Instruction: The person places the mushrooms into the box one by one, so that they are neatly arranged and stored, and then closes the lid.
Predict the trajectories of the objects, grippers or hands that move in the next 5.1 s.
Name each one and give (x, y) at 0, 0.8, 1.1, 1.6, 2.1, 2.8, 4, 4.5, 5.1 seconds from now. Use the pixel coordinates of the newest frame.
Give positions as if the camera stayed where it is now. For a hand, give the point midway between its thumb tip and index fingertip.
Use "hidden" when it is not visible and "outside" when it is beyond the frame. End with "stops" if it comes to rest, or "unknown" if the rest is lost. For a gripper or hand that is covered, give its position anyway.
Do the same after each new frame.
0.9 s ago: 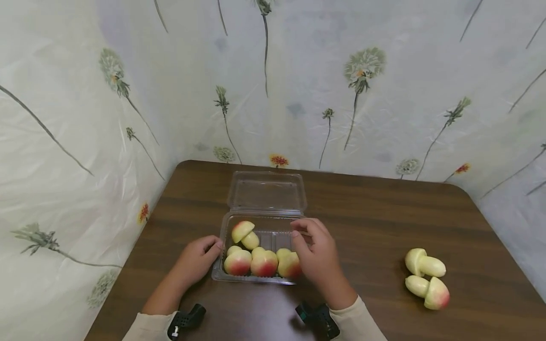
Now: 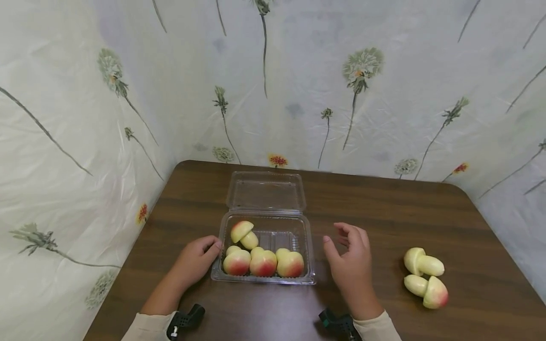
yellow and red toy mushroom: (428, 290) (428, 290) (428, 290) (428, 290) (428, 290) hidden (426, 281) (429, 279) (434, 272)
right hand: (338, 230) (354, 240) (361, 242) (375, 243) (392, 245) (421, 253) (433, 264) (434, 267) (432, 260)

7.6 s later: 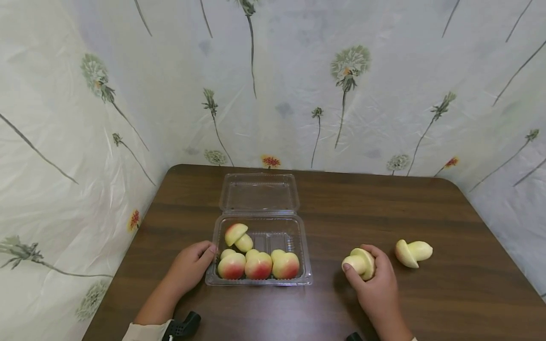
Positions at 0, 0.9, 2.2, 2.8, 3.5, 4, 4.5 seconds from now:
yellow and red toy mushroom: (360, 263) (345, 264) (345, 259) (340, 255) (325, 248) (307, 240) (294, 235)
left hand: (228, 249) (229, 248) (228, 235) stops
right hand: (361, 252) (351, 255) (351, 252) (347, 249) (333, 242) (316, 237) (303, 232)

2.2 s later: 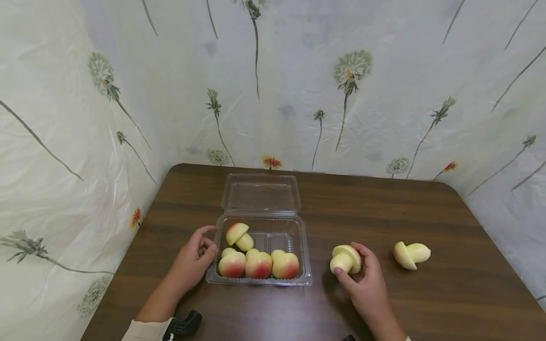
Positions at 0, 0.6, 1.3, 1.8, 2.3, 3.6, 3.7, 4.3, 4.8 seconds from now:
yellow and red toy mushroom: (345, 260) (340, 256) (325, 248) (308, 240) (295, 235) (266, 230) (266, 231) (261, 236) (261, 236)
right hand: (351, 253) (347, 250) (333, 243) (316, 237) (303, 232) (274, 227) (274, 228) (273, 230) (271, 238)

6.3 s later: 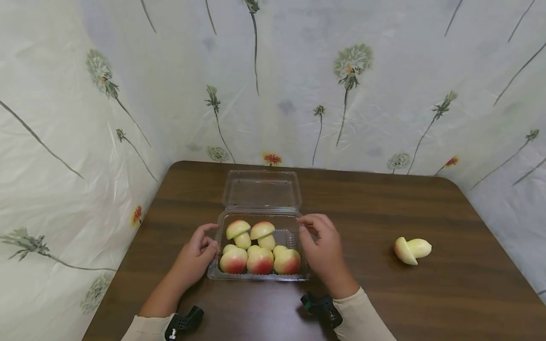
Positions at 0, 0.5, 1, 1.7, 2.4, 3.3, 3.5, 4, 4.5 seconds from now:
yellow and red toy mushroom: (412, 250) (412, 250) (412, 250) (412, 250) (412, 250) (413, 250) (412, 250) (408, 249) (393, 247)
right hand: (309, 223) (339, 224) (361, 226) (381, 230) (416, 232) (431, 237) (430, 238) (424, 239) (409, 238)

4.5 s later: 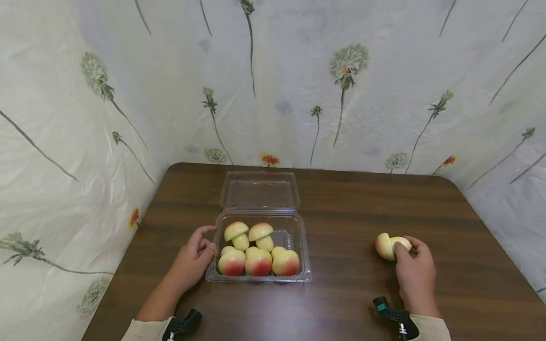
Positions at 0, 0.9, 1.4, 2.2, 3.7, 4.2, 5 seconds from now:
yellow and red toy mushroom: (392, 246) (363, 242) (353, 243) (331, 244) (292, 228) (285, 234) (286, 235)
right hand: (407, 237) (376, 241) (363, 245) (344, 247) (305, 232) (298, 240) (304, 239)

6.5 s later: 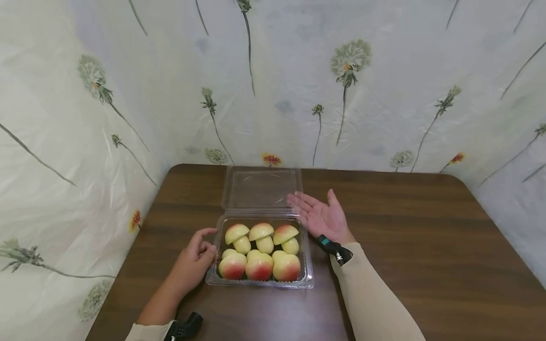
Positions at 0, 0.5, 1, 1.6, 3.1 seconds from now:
clear plastic box with hinged lid: (262, 232) (263, 233) (263, 242) (261, 263) (264, 247)
left hand: (229, 236) (230, 238) (233, 244) (231, 253) (234, 250)
right hand: (322, 189) (326, 188) (317, 201) (310, 231) (319, 244)

